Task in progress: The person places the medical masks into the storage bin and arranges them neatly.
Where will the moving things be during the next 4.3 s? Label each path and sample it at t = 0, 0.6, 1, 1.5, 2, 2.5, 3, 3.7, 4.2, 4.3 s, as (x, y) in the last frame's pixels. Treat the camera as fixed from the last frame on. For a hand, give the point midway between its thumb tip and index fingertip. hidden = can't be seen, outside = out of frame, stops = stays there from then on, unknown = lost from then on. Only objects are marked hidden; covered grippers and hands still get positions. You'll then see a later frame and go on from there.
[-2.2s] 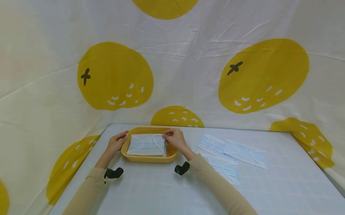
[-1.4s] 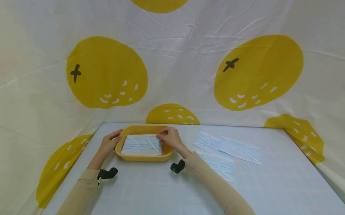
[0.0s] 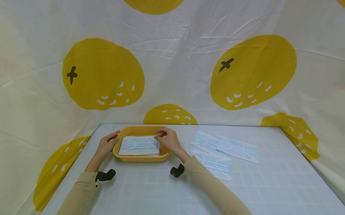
right hand: (154, 136) (160, 137) (167, 138) (181, 140) (199, 143) (212, 146) (221, 147) (229, 157) (230, 160) (230, 161)

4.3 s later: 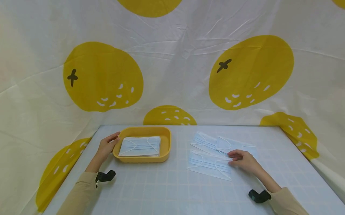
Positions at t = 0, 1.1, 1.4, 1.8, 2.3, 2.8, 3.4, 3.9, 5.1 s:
light blue medical mask: (209, 164) (209, 163) (209, 163) (207, 162) (207, 161) (207, 160) (207, 161) (208, 160) (199, 152)
right hand: (229, 161) (227, 162) (227, 162) (227, 162) (227, 160) (226, 157) (226, 156) (227, 154) (220, 146)

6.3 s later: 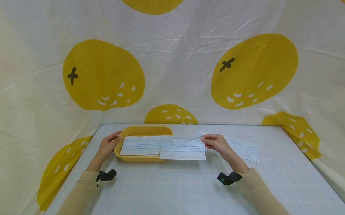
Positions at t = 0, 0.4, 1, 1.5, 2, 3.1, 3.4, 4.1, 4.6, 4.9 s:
light blue medical mask: (183, 148) (175, 146) (161, 144) (154, 140) (147, 140) (141, 142) stops
right hand: (201, 139) (194, 137) (180, 134) (172, 132) (164, 132) (156, 133) (155, 134) (153, 134) (153, 136) (154, 137)

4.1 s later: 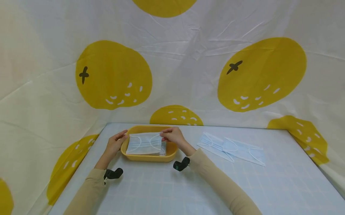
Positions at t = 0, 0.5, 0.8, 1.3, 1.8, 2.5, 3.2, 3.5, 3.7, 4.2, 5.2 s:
right hand: (159, 134) (159, 136) (160, 137) (162, 137) (163, 135) (165, 135) (175, 139) (182, 141) (187, 142) (197, 145) (225, 151)

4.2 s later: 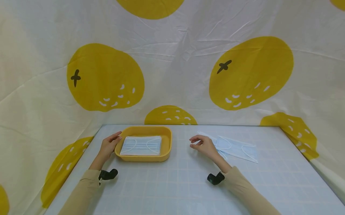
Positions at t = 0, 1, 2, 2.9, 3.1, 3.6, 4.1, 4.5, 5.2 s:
right hand: (190, 144) (217, 149) (241, 149) (253, 146) (254, 146) (256, 147) stops

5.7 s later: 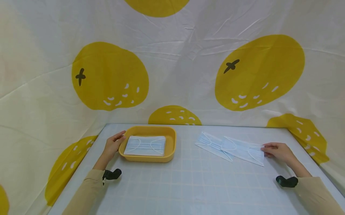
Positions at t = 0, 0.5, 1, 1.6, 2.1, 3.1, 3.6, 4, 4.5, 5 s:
light blue medical mask: (243, 150) (242, 150) (241, 148) (240, 145) (233, 141) (215, 136) (206, 135) (196, 136) (184, 139) (173, 141)
right hand: (265, 149) (265, 149) (265, 146) (263, 140) (256, 136) (239, 132) (230, 132) (219, 133) (205, 136) (193, 137)

